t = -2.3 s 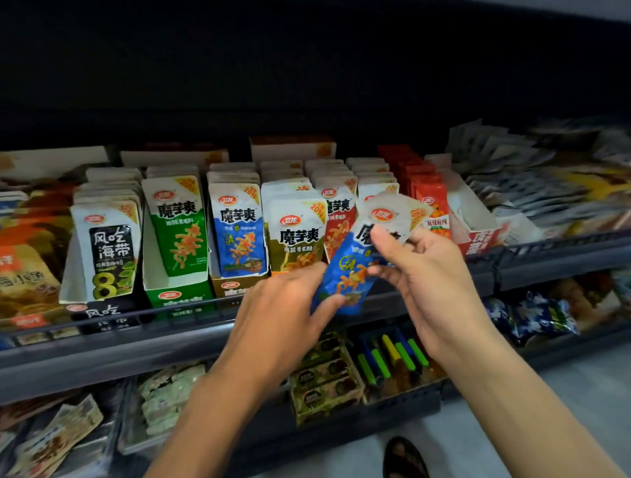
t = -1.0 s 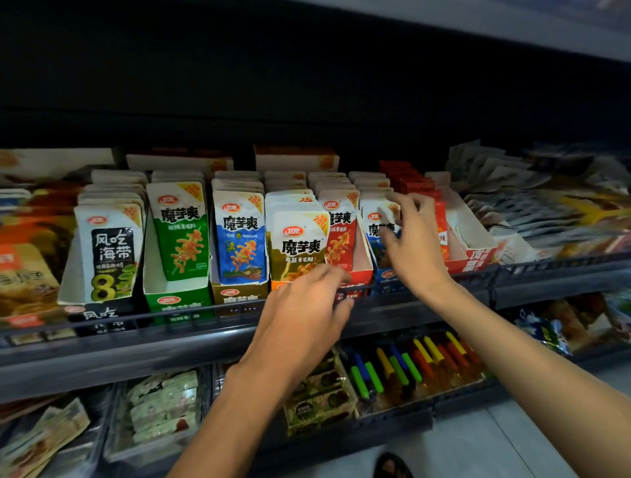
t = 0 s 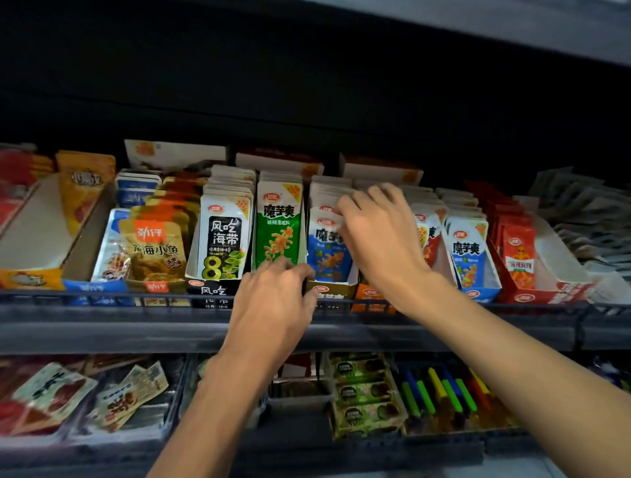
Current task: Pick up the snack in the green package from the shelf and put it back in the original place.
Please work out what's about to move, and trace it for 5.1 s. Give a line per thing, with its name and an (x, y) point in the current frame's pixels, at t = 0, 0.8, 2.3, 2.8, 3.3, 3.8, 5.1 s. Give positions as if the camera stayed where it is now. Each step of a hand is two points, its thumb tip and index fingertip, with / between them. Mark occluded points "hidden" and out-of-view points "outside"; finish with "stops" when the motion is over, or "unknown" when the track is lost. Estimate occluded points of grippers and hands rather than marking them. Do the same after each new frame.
blue snack packet: (329, 239) (408, 266) (489, 250) (472, 255) (471, 254) (471, 254) hidden
blue snack packet: hidden (333, 237) (333, 237) (333, 237) (333, 237) (328, 239) (406, 300)
left hand: (319, 279)/(314, 259) (389, 314)/(386, 317) (455, 315)/(440, 272) (453, 316)/(446, 275) (334, 270)/(328, 257) (320, 281)/(314, 257) (394, 302)/(385, 320)
right hand: (351, 232)/(346, 212) (438, 207)/(422, 208) (484, 241)/(505, 212) (470, 257)/(489, 214) (371, 243)/(368, 211) (350, 230)/(348, 208) (424, 231)/(426, 219)

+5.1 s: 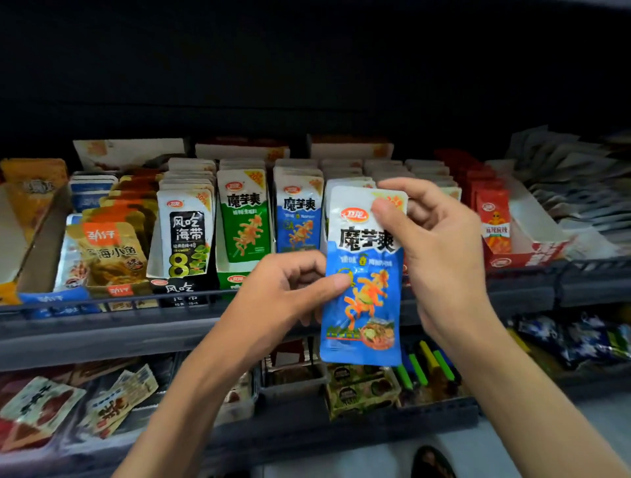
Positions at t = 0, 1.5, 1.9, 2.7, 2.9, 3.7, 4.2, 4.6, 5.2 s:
blue snack packet: (364, 276) (444, 224) (447, 221) (447, 221) (447, 221) (447, 221) (447, 221) (447, 221) hidden
blue snack packet: (299, 216) (299, 216) (299, 216) (299, 216) (297, 221) (384, 282) (408, 294) (492, 236) (449, 225)
left hand: (350, 280)/(340, 299) (427, 295)/(416, 243) (398, 275)/(402, 255) (284, 259)/(277, 253) (284, 256)/(271, 242) (370, 298)/(361, 305) (402, 308)/(386, 315) (430, 284)/(424, 253) (424, 284)/(415, 246)
right hand: (377, 203)/(377, 190) (432, 233)/(468, 206) (446, 215)/(463, 188) (309, 203)/(305, 176) (312, 207)/(297, 194) (408, 215)/(387, 231) (432, 252)/(422, 258) (527, 209)/(526, 202) (432, 230)/(460, 183)

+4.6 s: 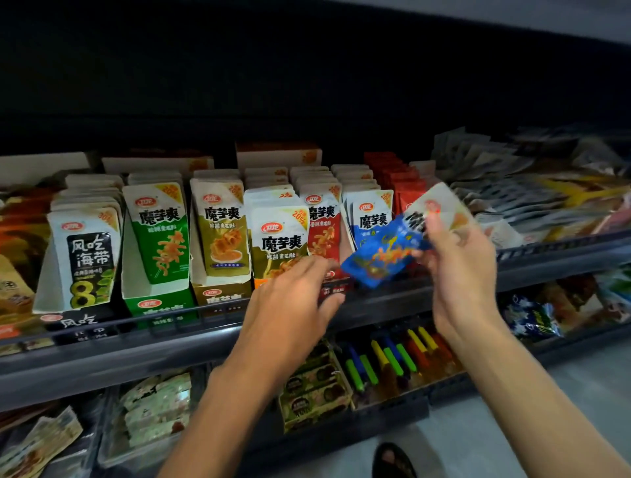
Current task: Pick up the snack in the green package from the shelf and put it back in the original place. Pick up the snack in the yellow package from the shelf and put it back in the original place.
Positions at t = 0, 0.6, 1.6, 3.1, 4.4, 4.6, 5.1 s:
blue snack packet: (406, 237) (374, 227) stops
yellow snack packet: (281, 245) (281, 245) (281, 245) (281, 247) (307, 208) (300, 221) (224, 247)
left hand: (347, 290)/(342, 258) (345, 289)/(336, 251) (229, 257)/(234, 259) (261, 268)/(253, 236) (265, 278)/(264, 268) (231, 274)/(248, 246) (216, 261)/(217, 264)
right hand: (429, 209)/(430, 202) (357, 233)/(380, 186) (300, 241)/(292, 224) (298, 235)/(307, 216) (337, 179)/(327, 179) (325, 183)/(313, 185) (217, 227)/(226, 203)

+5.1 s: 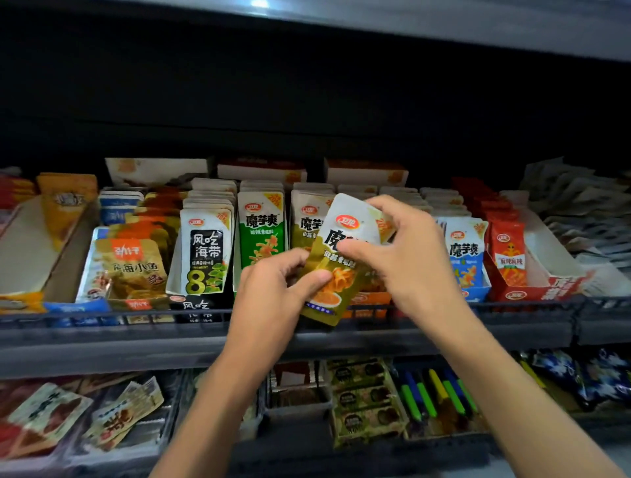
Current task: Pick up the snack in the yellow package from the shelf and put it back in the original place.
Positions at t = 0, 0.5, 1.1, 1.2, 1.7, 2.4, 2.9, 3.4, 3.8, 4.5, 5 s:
yellow snack packet: (340, 259) (313, 240) (313, 238) (313, 238) (313, 238) (313, 238) (313, 238) hidden hidden hidden hidden
yellow snack packet: hidden (366, 265) (366, 265) (366, 265) (373, 263) (382, 235) (359, 264) (346, 238) (313, 213) (316, 244) (327, 233)
left hand: (328, 270)/(329, 274) (308, 287)/(299, 272) (310, 281)/(301, 258) (316, 276)/(311, 251) (360, 301)/(358, 271) (361, 263)/(354, 245) (351, 267)/(351, 275) (337, 234)/(337, 235) (303, 214)/(307, 216) (306, 227)/(289, 218) (359, 247)/(349, 238)
right hand: (336, 240)/(348, 219) (312, 221)/(312, 191) (324, 191)/(323, 174) (356, 183)/(351, 176) (383, 249)/(388, 226) (403, 196)/(409, 188) (373, 225)/(366, 221) (373, 219)/(360, 211) (397, 227)/(389, 217) (399, 243)/(404, 227) (392, 251)/(390, 260)

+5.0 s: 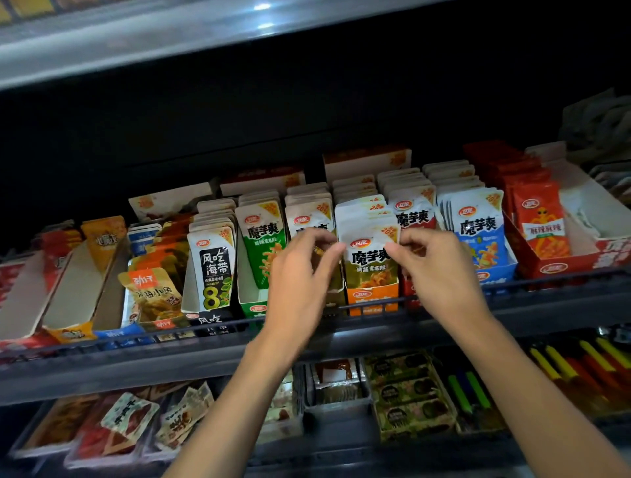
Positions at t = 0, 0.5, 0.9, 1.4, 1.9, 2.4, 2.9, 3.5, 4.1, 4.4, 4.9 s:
yellow snack packet: (370, 257) (382, 219) (339, 254) (317, 254) (294, 215) (311, 243) (317, 246) stops
yellow snack packet: hidden hidden hidden hidden (370, 256) (370, 256) (371, 259) (379, 224) (372, 250) (339, 237) (346, 242)
left hand: (345, 246)/(337, 237) (354, 240)/(353, 254) (329, 250)/(326, 267) (314, 251)/(313, 257) (279, 208)/(281, 210) (300, 235)/(297, 241) (310, 236)/(288, 198) (349, 231)/(346, 222) (367, 275)/(374, 276) (344, 257)/(338, 260) (341, 254)/(340, 262)
right hand: (385, 243)/(385, 252) (410, 176)/(392, 191) (376, 193)/(360, 213) (348, 223)/(336, 230) (383, 222)/(372, 214) (384, 233)/(389, 214) (384, 237)/(381, 230) (405, 200)/(394, 208) (381, 221)/(367, 218) (382, 217)/(364, 220) (374, 234)/(369, 236)

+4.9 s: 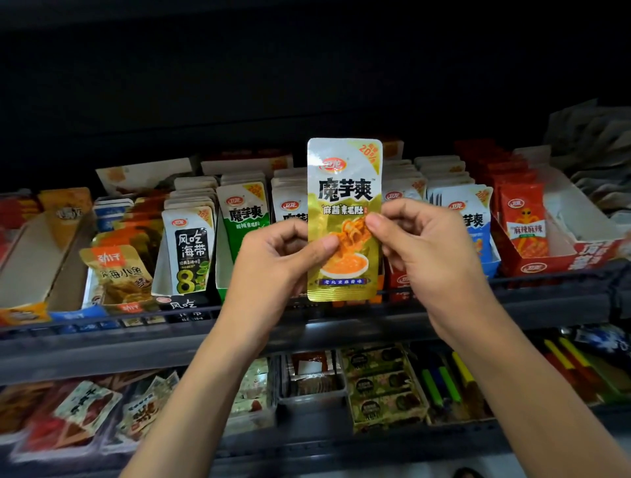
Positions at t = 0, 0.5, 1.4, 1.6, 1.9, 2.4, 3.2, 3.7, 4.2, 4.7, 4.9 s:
yellow snack packet: (344, 220) (275, 191) (306, 232) (298, 227) (298, 227) (298, 227) (298, 227) hidden hidden hidden hidden
yellow snack packet: hidden (358, 241) (358, 241) (358, 241) (357, 245) (372, 225) (351, 250) (299, 207) (299, 236) stops
left hand: (332, 239)/(330, 248) (270, 197)/(270, 200) (298, 235)/(285, 184) (297, 236)/(284, 180) (332, 244)/(323, 227) (346, 247)/(345, 246) (333, 242)/(328, 252) (281, 208)/(286, 212) (288, 235)/(277, 234) (290, 247)/(291, 210) (303, 236)/(304, 224)
right hand: (367, 220)/(362, 221) (397, 222)/(388, 215) (383, 231)/(381, 215) (376, 233)/(386, 189) (377, 230)/(385, 203) (406, 198)/(392, 209) (377, 205)/(370, 230) (406, 208)/(389, 213) (395, 219)/(380, 222) (371, 236)/(383, 185) (366, 240)/(380, 191)

